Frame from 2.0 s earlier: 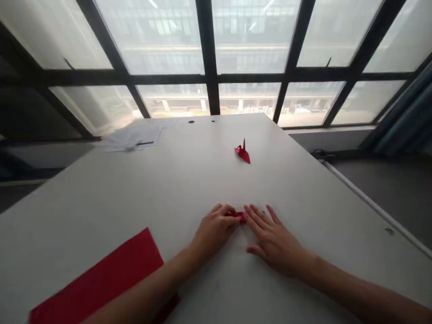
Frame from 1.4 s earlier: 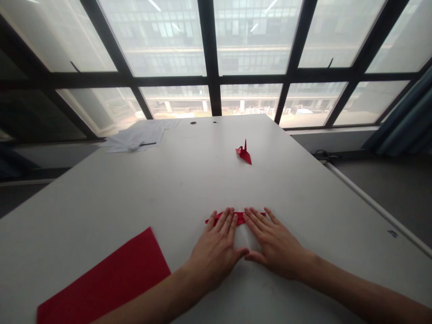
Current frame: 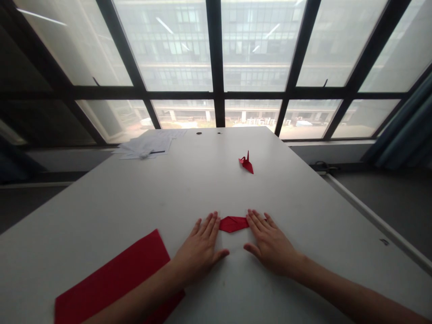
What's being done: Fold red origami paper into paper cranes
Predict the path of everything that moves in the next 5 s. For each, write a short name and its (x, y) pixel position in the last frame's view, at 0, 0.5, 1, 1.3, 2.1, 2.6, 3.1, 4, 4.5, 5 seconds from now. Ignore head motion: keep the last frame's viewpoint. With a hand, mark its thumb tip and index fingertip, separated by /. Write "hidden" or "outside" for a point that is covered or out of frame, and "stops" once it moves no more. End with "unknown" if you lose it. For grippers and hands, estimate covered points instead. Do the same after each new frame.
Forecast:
partly folded red origami crane: (234, 223) (245, 223) (244, 217) (241, 213) (242, 192) (240, 194) (238, 199) (241, 197) (240, 198) (243, 194)
left hand: (228, 250)/(223, 220) (249, 248)/(245, 218) (234, 217)/(246, 208) (230, 208)/(231, 204) (237, 206)/(233, 200) (237, 205)/(232, 200) (234, 204)/(231, 206) (232, 206)/(236, 207) (233, 206)/(238, 203) (232, 206)/(237, 200)

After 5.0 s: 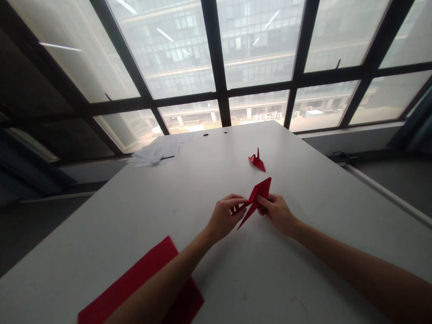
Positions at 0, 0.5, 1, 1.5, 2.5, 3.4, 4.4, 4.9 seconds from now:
partly folded red origami crane: (258, 195) (253, 202) (254, 203) (254, 203) (252, 204) (250, 211) (252, 213) (254, 218)
left hand: (247, 209)/(252, 202) (244, 203)/(247, 193) (251, 210)/(252, 208) (250, 210)/(250, 210) (251, 209)/(247, 207) (249, 204)/(247, 207) (250, 206)/(248, 199) (253, 209)/(254, 209)
right hand: (256, 196)/(256, 203) (252, 205)/(250, 211) (254, 203)/(252, 206) (254, 205)/(251, 207) (251, 214)/(248, 216) (250, 215)/(248, 220) (250, 207)/(251, 213) (253, 203)/(256, 207)

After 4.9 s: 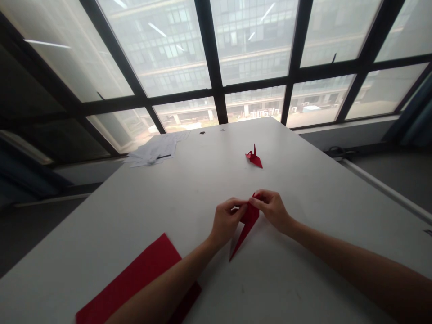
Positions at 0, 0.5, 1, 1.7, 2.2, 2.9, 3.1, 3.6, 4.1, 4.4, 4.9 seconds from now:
partly folded red origami crane: (250, 214) (249, 210) (249, 208) (236, 194) stops
left hand: (249, 205)/(250, 205) (250, 207)/(250, 206) (250, 204)/(249, 207) (238, 196)/(237, 197) (240, 198)/(240, 198) (240, 201)/(243, 200) (241, 201)/(244, 199) (240, 203)/(244, 202) (242, 201)/(240, 197) (242, 199)/(240, 198) (245, 201)/(244, 204)
right hand: (249, 199)/(252, 203) (250, 196)/(253, 201) (254, 192)/(254, 195) (242, 211)/(246, 208) (246, 206)/(247, 206) (246, 206)/(246, 206) (248, 200)/(250, 198) (247, 206)/(247, 206) stops

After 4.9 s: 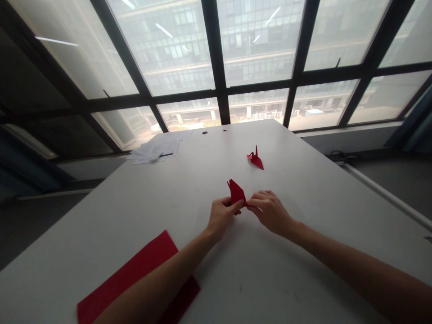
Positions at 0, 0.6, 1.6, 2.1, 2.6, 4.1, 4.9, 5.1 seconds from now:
partly folded red origami crane: (238, 195) (245, 202) (245, 200) (247, 205) (247, 205) (243, 201) (247, 195) (246, 194)
left hand: (245, 201)/(244, 203) (249, 212)/(251, 212) (248, 204)/(251, 203) (251, 209)/(253, 208) (254, 213)/(253, 209) (249, 205)/(250, 206) (247, 202)/(247, 205) (247, 203)/(246, 206)
right hand: (248, 206)/(247, 210) (250, 201)/(255, 180) (250, 200)/(250, 205) (252, 198)/(255, 202) (251, 197)/(255, 203) (245, 207)/(251, 216) (249, 203)/(256, 213) (248, 203)/(250, 209)

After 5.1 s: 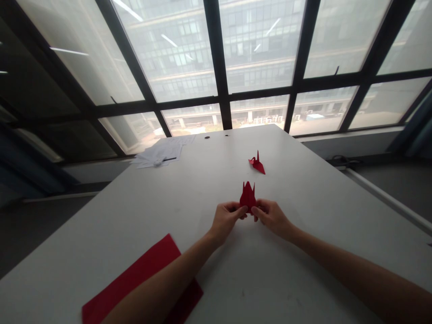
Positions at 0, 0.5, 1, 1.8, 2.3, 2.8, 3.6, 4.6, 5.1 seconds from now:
partly folded red origami crane: (248, 199) (250, 202) (247, 210) (250, 212) (251, 209) (251, 206) (250, 207) (251, 207) (251, 212)
left hand: (250, 207)/(248, 210) (249, 208)/(250, 207) (246, 205)/(247, 207) (242, 206)/(238, 204) (241, 205)/(241, 206) (244, 204)/(243, 204) (243, 203)/(242, 204) (244, 204)/(243, 204) (243, 205)/(244, 207)

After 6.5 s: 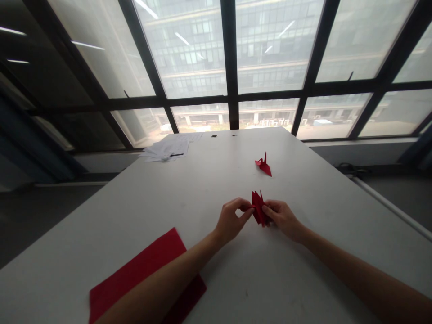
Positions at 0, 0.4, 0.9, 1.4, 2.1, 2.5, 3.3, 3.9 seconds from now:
left hand: (254, 210)/(252, 211) (251, 204)/(250, 206) (255, 208)/(251, 208) (254, 208)/(252, 209) (254, 207)/(253, 205) (250, 207)/(251, 203) (255, 209)/(252, 201) (255, 211)/(248, 192)

